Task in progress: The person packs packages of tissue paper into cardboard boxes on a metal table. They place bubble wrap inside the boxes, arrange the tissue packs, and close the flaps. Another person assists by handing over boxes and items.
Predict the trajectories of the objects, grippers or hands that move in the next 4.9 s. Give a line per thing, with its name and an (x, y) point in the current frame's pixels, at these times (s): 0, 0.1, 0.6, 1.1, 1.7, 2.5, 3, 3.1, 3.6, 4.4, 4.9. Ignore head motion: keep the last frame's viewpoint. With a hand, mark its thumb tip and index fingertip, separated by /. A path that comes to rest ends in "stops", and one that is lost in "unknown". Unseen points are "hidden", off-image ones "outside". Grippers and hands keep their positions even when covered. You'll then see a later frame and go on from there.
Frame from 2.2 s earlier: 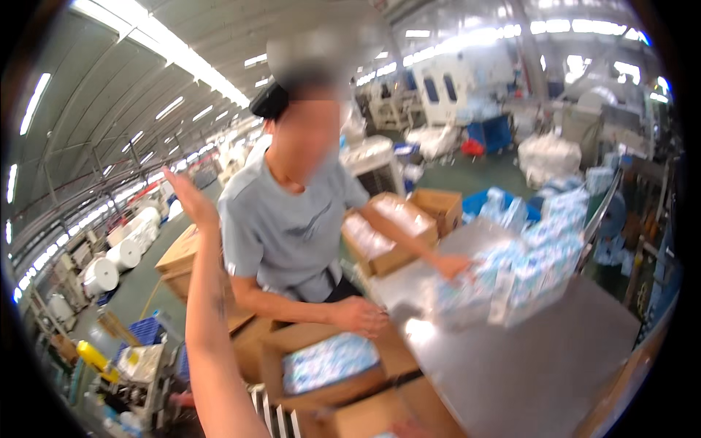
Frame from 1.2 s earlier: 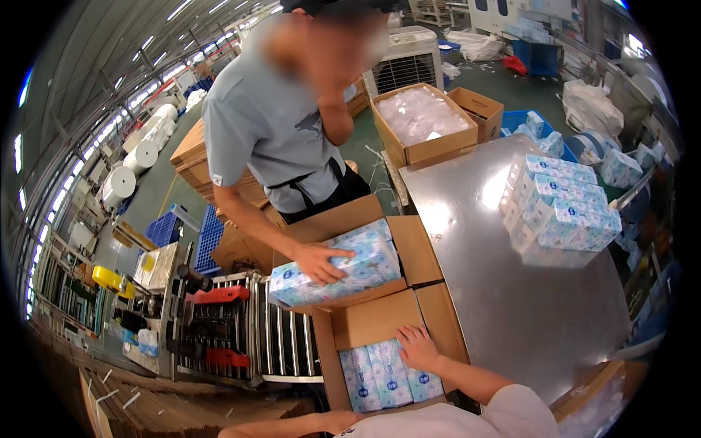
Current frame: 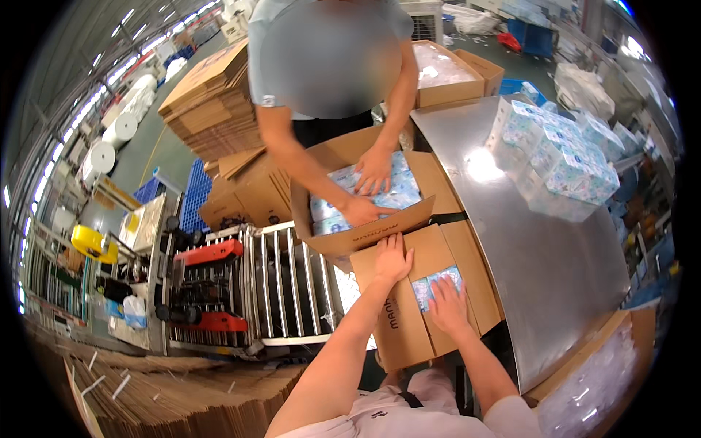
brown cardboard box: (425, 293) (421, 295) (395, 330) (392, 340) (236, 278) (196, 285) (196, 285) (196, 285) hidden hidden hidden
bunch of blue floral tissue packs: (436, 287) (436, 287) (389, 326) hidden hidden hidden hidden hidden hidden hidden hidden
left hand: (412, 249)/(401, 230) (410, 256)/(397, 238) (329, 338)/(321, 342) (334, 327)/(332, 338) (265, 278)/(248, 264) (236, 310)/(219, 292) (103, 401)/(86, 389) (104, 404)/(88, 393) (96, 402)/(83, 392) (188, 376)/(175, 382) (142, 415)/outside
right hand: (431, 302)/(436, 284) (455, 319)/(462, 307) (459, 272)/(445, 274) (463, 326)/(464, 318) (280, 280)/(294, 272) (314, 298)/(314, 291) outside outside outside outside outside

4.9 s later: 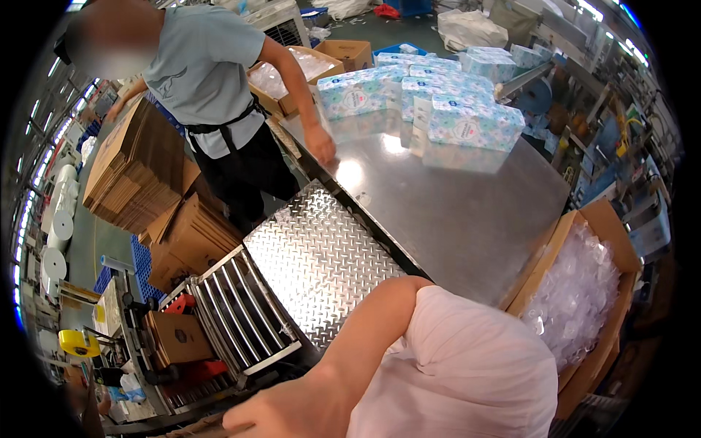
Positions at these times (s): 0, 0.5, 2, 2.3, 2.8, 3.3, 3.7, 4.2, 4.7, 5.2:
brown cardboard box: hidden (172, 367) (279, 285) (288, 285) (291, 322) (297, 315) (287, 327) (341, 288) (272, 323) (314, 326)
right hand: outside outside (278, 245)/(268, 222) (294, 252)/(288, 232) (292, 275)/(302, 245) (320, 296)/(307, 282) (217, 310)/(233, 292) (381, 245)/(369, 236) (370, 248)/(353, 259) (338, 292)/(328, 268)

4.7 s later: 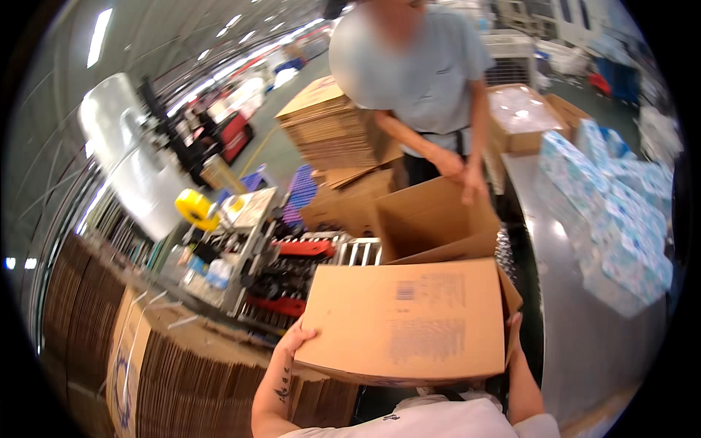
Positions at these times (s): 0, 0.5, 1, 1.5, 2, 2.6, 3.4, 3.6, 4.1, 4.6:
brown cardboard box: (405, 320) (436, 343) (435, 340) (481, 323) (471, 321) stops
pair of blue floral tissue packs: hidden hidden hidden (639, 258) (631, 258) (634, 285) (614, 290) (576, 311) (481, 316) (474, 318)
blue floral tissue pack: hidden hidden hidden (636, 219) (636, 214) (615, 254) (584, 257) (525, 305) (447, 314) (438, 325)
left hand: (323, 331)/(324, 313) (418, 416)/(437, 407) (378, 352)/(380, 344) (428, 330)/(428, 327) (422, 334)/(413, 325) (569, 331)/(594, 310) (580, 297)/(572, 239) (525, 347)/(528, 260) (442, 351)/(431, 327) (431, 305)/(419, 308)
right hand: (521, 313)/(500, 312) (479, 332)/(487, 308) (481, 338)/(507, 318) (548, 291)/(548, 295) (625, 201)/(629, 199) (590, 250)/(589, 256) (615, 292)/(605, 287) (555, 317)/(545, 309) (520, 312)/(518, 299) (498, 325)/(496, 316)

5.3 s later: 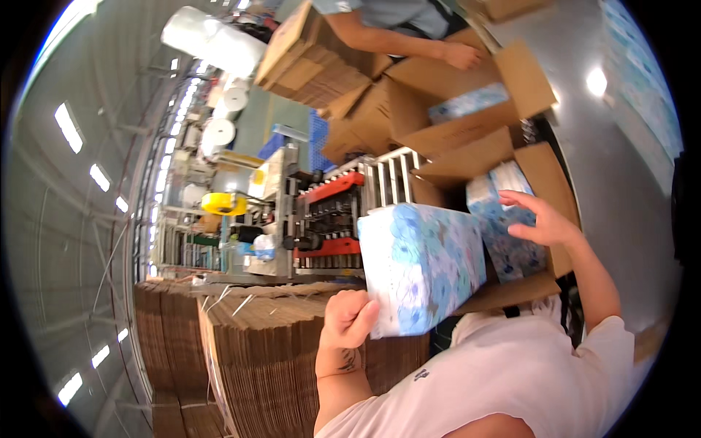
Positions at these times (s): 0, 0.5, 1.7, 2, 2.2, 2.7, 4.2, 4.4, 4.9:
pair of blue floral tissue packs: (507, 222) (507, 222) (507, 222) (507, 222) (506, 227) (508, 222) (509, 219) (514, 210) (520, 219)
blue floral tissue pack: (422, 268) (475, 241) (640, 266) (635, 276) (628, 274) (620, 276) hidden hidden hidden
blue floral tissue pack: hidden hidden hidden hidden hidden hidden (624, 35) (632, 66) (623, 223)
left hand: (380, 302)/(369, 315) (359, 157)/(351, 135) (491, 24)/outside (521, 201)/(525, 179) (522, 254)/(526, 234) (522, 276)/(527, 257) (534, 277)/(529, 260) (550, 265)/(549, 245) (630, 197)/(611, 174)
right hand: (512, 234)/(503, 198) (523, 251)/(522, 153) unknown

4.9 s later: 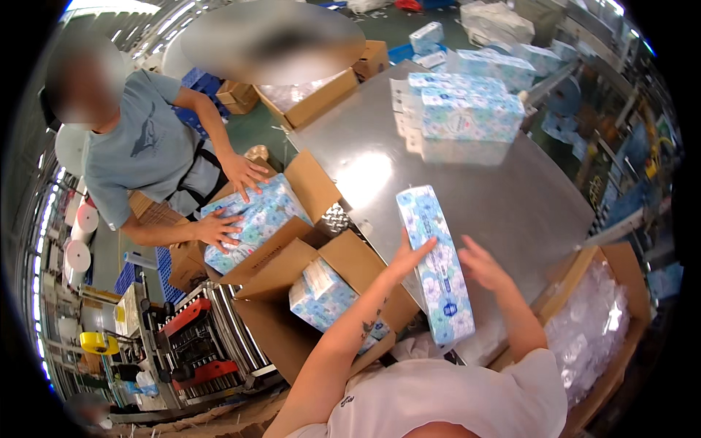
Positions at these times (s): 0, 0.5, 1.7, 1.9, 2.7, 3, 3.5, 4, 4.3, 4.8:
pair of blue floral tissue packs: (334, 304) hidden (348, 321) (346, 321) (349, 306) stops
blue floral tissue pack: (436, 263) (341, 327) (321, 338) (319, 337) (318, 319) stops
small clear plastic packet: hidden hidden hidden hidden hidden hidden (577, 365) (386, 299) (309, 315) (339, 304)
left hand: (435, 240)/(415, 228) (366, 363)/(333, 322) (303, 299)/(298, 297) (305, 298)/(297, 295) (356, 280)/(347, 282) (383, 289)/(379, 285) (379, 290)/(369, 278) (369, 304)/(371, 286) (316, 337)/(309, 320) (343, 343)/(329, 331)
right hand: (461, 253)/(464, 241) (360, 358)/(340, 285) (309, 297)/(321, 291) (310, 293)/(314, 281) (424, 281)/(422, 274) (560, 353)/(578, 348) (573, 365)/(576, 362) (395, 298)/(389, 292) (343, 298)/(339, 287) (443, 94)/(446, 92)

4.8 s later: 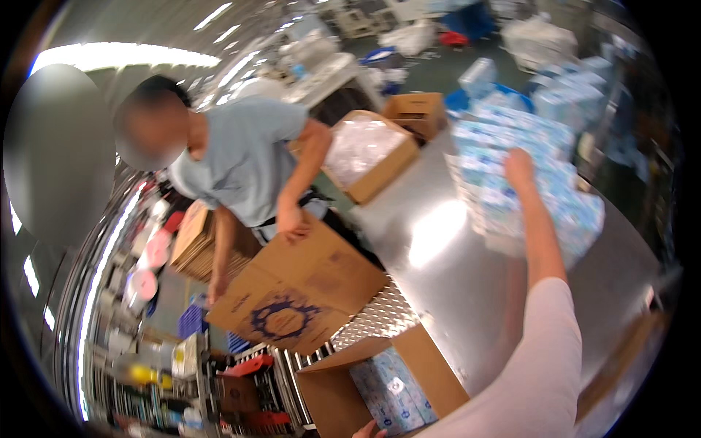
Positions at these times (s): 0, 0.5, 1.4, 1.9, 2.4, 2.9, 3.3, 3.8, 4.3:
bunch of three blue floral tissue packs: (531, 192) (517, 187) (527, 317) (513, 339) (371, 395) (326, 422) (323, 419) (330, 426) (351, 420)
left hand: (392, 422)/(381, 409) (410, 412)/(398, 402) (488, 404)/(498, 367) (468, 355)/(466, 333) outside/(356, 429) (328, 428)/(298, 413) (359, 437)/(342, 418) outside/(341, 434) (338, 370)/(336, 370)
right hand: (507, 159)/(510, 155) (504, 136)/(511, 140) (559, 232)/(558, 223) (574, 302)/(555, 300) (449, 365)/(436, 361) (417, 380)/(413, 367) (372, 433)/(357, 417) outside/(367, 435) (345, 379)/(359, 362)

